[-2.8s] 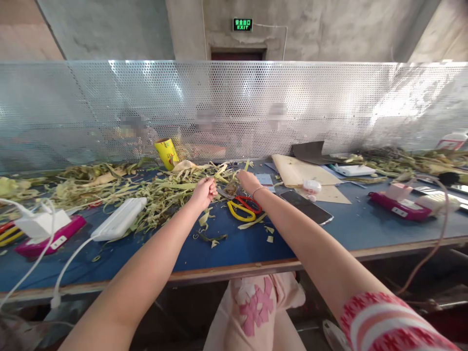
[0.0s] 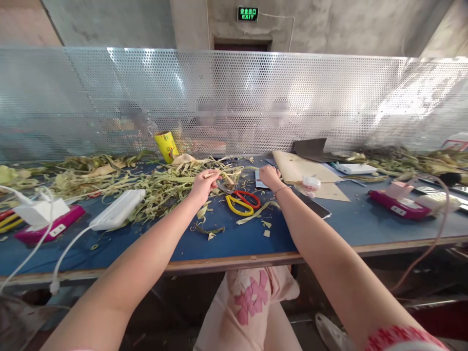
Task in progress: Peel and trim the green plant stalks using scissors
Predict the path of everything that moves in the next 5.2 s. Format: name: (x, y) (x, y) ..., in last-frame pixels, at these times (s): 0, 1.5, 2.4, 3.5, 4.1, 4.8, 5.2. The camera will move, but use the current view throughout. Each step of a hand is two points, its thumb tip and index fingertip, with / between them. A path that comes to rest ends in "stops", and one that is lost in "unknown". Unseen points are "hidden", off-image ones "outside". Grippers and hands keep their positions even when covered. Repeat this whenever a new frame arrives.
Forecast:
pale green plant stalk piece: (212, 175) (225, 167) (221, 167) (222, 171) stops
left hand: (221, 174)/(218, 173) (225, 171)/(225, 167) (219, 165)/(214, 176) (223, 172)/(219, 173) (223, 174)/(219, 176) (226, 177)/(224, 179) (221, 172)/(220, 174)

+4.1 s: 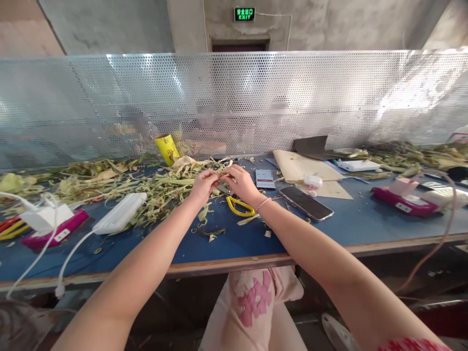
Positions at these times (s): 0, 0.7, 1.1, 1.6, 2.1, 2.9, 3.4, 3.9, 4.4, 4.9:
right hand: (223, 177)/(220, 177) (221, 170)/(226, 178) (226, 167)/(224, 169) (222, 173)/(220, 173) (220, 173)/(220, 174) unknown

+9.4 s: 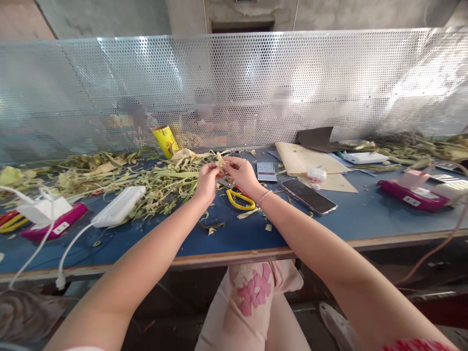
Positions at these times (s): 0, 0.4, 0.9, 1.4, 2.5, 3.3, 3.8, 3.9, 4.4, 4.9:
pale green plant stalk piece: (220, 163) (221, 163) (223, 165) (225, 165) (222, 162) (221, 167) (221, 165) (221, 165) (217, 173) (217, 171)
left hand: (220, 167)/(217, 169) (225, 166)/(217, 167) (227, 169)/(218, 169) (228, 168)/(221, 169) (218, 164)/(218, 164) (219, 165)/(218, 166) (212, 162)/(211, 164) (212, 161)/(211, 165) (211, 166)/(209, 169) (211, 165)/(210, 167)
right hand: (222, 166)/(218, 160) (225, 164)/(218, 160) (226, 168)/(221, 163) (225, 170)/(224, 168) (229, 165)/(219, 149) (228, 167)/(216, 157) (229, 164)/(223, 156) (229, 164)/(225, 158) (221, 175)/(224, 172) (216, 174)/(223, 171)

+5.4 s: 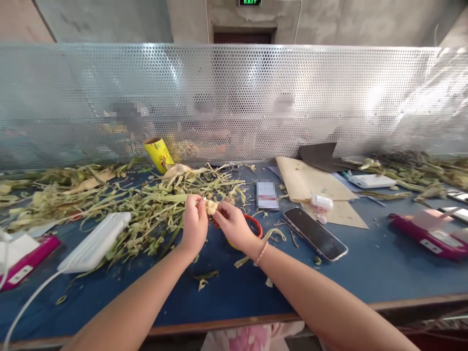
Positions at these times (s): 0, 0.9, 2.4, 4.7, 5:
pale green plant stalk piece: (211, 207) (210, 208) (225, 212) (221, 203) (230, 203)
left hand: (203, 201)/(202, 203) (203, 197)/(201, 204) (221, 206)/(221, 212) (215, 192)/(211, 203) (231, 205)/(222, 203)
right hand: (212, 212)/(219, 219) (214, 215)/(222, 224) (227, 193)/(229, 204) (225, 194)/(237, 204) (234, 189)/(244, 199)

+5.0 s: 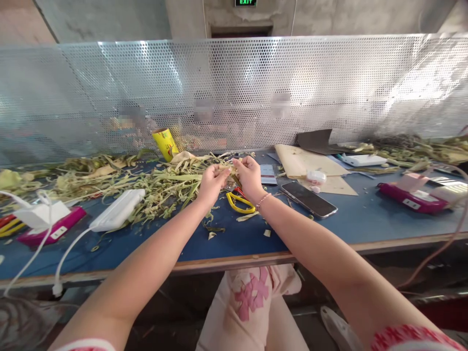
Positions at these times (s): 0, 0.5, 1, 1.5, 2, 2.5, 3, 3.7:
pale green plant stalk piece: (230, 170) (232, 170) (234, 171) (235, 170) (226, 173) (223, 172) (220, 171) (225, 166)
left hand: (232, 168)/(224, 171) (233, 176)/(230, 179) (230, 178)/(229, 185) (234, 174)/(234, 176) (225, 166)/(221, 177) (219, 166)/(217, 174) (216, 161)/(213, 172) (220, 162)/(215, 172)
right hand: (234, 159)/(242, 168) (235, 160)/(245, 168) (236, 159)/(245, 168) (238, 156)/(245, 165) (227, 164)/(235, 175) (223, 166)/(233, 175) (222, 167)/(232, 175) (227, 162)/(235, 170)

